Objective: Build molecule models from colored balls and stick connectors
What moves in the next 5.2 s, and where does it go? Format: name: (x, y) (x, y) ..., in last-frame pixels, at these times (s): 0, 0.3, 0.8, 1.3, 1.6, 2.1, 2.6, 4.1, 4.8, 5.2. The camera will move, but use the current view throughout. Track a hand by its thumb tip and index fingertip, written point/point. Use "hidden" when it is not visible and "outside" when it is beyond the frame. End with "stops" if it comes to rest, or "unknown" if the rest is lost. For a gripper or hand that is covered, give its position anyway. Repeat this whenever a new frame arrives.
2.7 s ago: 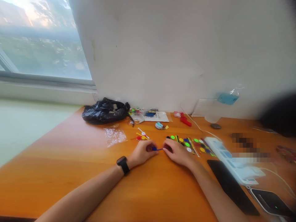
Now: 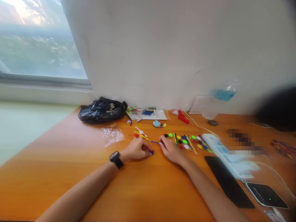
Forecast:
blue stick connector: (156, 142) (158, 140) (155, 144) (152, 146) (152, 148) (152, 149) (152, 150) (152, 153) stops
left hand: (151, 153)/(152, 153) (152, 154)/(152, 153) (150, 140)/(146, 142) (150, 143)/(151, 141) (152, 145)/(152, 143) (153, 150)/(151, 152) (152, 151)/(151, 152) (146, 136)/(147, 143) (153, 146)/(152, 143) (152, 144)/(152, 144)
right hand: (161, 143)/(161, 145) (161, 142)/(162, 142) (157, 142)/(156, 144) (154, 145)/(155, 145) (154, 146)/(156, 145) (153, 149)/(154, 147) (153, 149)/(154, 149) (162, 135)/(162, 143) (178, 129)/(177, 131) (177, 139)/(176, 140)

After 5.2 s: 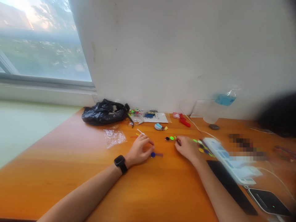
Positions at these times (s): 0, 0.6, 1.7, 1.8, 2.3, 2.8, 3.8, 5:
blue stick connector: (155, 155) (155, 155) (155, 155) (155, 155) (155, 155) (153, 156) (158, 158) (153, 146)
blue disc: (153, 155) (153, 155) (153, 155) (153, 155) (153, 155) (153, 155) (157, 158) (153, 146)
green stick connector: (177, 140) (176, 141) (179, 136) (179, 134) (172, 137) stops
left hand: (153, 147)/(153, 146) (153, 147)/(152, 148) (153, 146)/(151, 147) (153, 146)/(151, 147) (154, 146)/(152, 148) (154, 147)/(152, 149) (151, 156)/(156, 156) (151, 149)/(147, 152)
right hand: (178, 142)/(177, 143) (178, 143)/(179, 145) (178, 134)/(181, 136) (177, 135)/(179, 136) (174, 138)/(172, 138) stops

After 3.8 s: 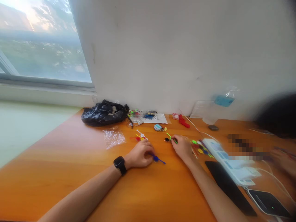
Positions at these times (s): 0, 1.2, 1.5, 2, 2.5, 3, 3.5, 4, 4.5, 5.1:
blue stick connector: (157, 159) (153, 146) (151, 143) (149, 143) (145, 142) (146, 141) (145, 140) (144, 139) hidden hidden
blue disc: (156, 158) (153, 146) (151, 144) (148, 143) (145, 142) (145, 143) (144, 143) hidden hidden hidden
left hand: (151, 157)/(155, 157) (151, 150)/(146, 153) (149, 147)/(145, 151) (147, 148)/(144, 151) (145, 145)/(141, 149) (144, 145)/(141, 149) (144, 145)/(142, 149) (145, 144)/(142, 148) (150, 149)/(151, 145) (147, 145)/(149, 141)

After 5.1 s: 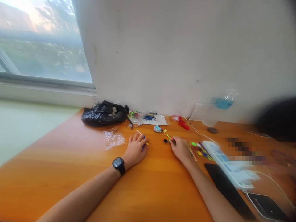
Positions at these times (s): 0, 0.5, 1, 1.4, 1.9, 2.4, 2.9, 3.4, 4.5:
blue stick connector: hidden (143, 145) (142, 144) (142, 142) (140, 139) stops
blue disc: hidden (143, 145) (142, 144) (142, 142) (140, 139) stops
green stick connector: (171, 140) (171, 140) (172, 136) (158, 155) (151, 157) (150, 158) (152, 159) (154, 157) (152, 157)
green disc: hidden (170, 140) (171, 137) (153, 158) (152, 158) hidden hidden hidden hidden
left hand: (146, 146)/(148, 142) (145, 145)/(147, 141) (144, 144)/(147, 139) (151, 151)/(153, 151) (155, 161)/(154, 160) (148, 160)/(152, 160) (150, 160)/(149, 159) stops
right hand: (172, 142)/(171, 143) (173, 141)/(172, 142) (173, 138)/(172, 139) (154, 155)/(155, 158) (154, 159)/(156, 160) (153, 160)/(155, 162) stops

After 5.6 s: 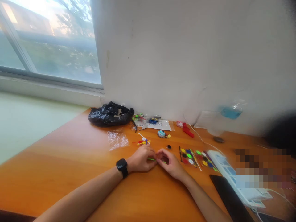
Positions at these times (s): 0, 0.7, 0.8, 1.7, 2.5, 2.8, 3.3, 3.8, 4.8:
green stick connector: (154, 160) (154, 159) (154, 160) (154, 160) (156, 162) (152, 154) (151, 150) stops
green disc: hidden hidden hidden hidden (154, 162) (152, 154) (149, 151) (149, 149) hidden
black stick connector: (180, 154) (180, 154) (180, 154) (180, 154) (180, 154) (180, 152) (181, 150) (180, 150) (181, 143)
left hand: (155, 162)/(157, 163) (152, 162)/(155, 163) (152, 163)/(155, 163) (152, 163)/(155, 162) (157, 164)/(153, 161) (153, 155)/(153, 146) (152, 151)/(151, 145) (150, 149)/(150, 150) (152, 152)/(155, 146)
right hand: (156, 159)/(156, 157) (154, 159)/(157, 158) (154, 160)/(157, 158) (155, 159)/(156, 159) (166, 149)/(166, 152) (179, 148)/(178, 148) (182, 154)/(182, 154) (183, 151)/(182, 154) (180, 145)/(178, 143)

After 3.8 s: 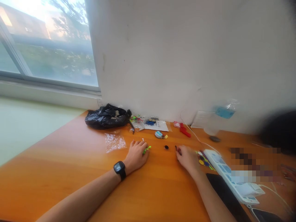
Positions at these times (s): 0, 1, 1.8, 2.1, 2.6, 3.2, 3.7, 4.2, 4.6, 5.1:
black stick connector: (176, 150) (176, 143) (165, 150) (163, 154) (160, 156) (157, 154) (157, 155) (157, 157) stops
black disc: (166, 147) (166, 147) (164, 150) (161, 155) (156, 159) stops
left hand: (148, 150)/(147, 151) (149, 153)/(152, 147) (162, 179)/(167, 163) (159, 172)/(163, 152) (157, 166)/(160, 159) (154, 158)/(157, 155) (154, 155)/(156, 156) (154, 159)/(155, 161) stops
right hand: (180, 151)/(179, 154) (177, 145)/(175, 143) (172, 152)/(168, 152) (165, 155)/(162, 154) (159, 157)/(159, 158) (160, 154)/(157, 155) (160, 153)/(160, 159) (158, 156)/(159, 160) stops

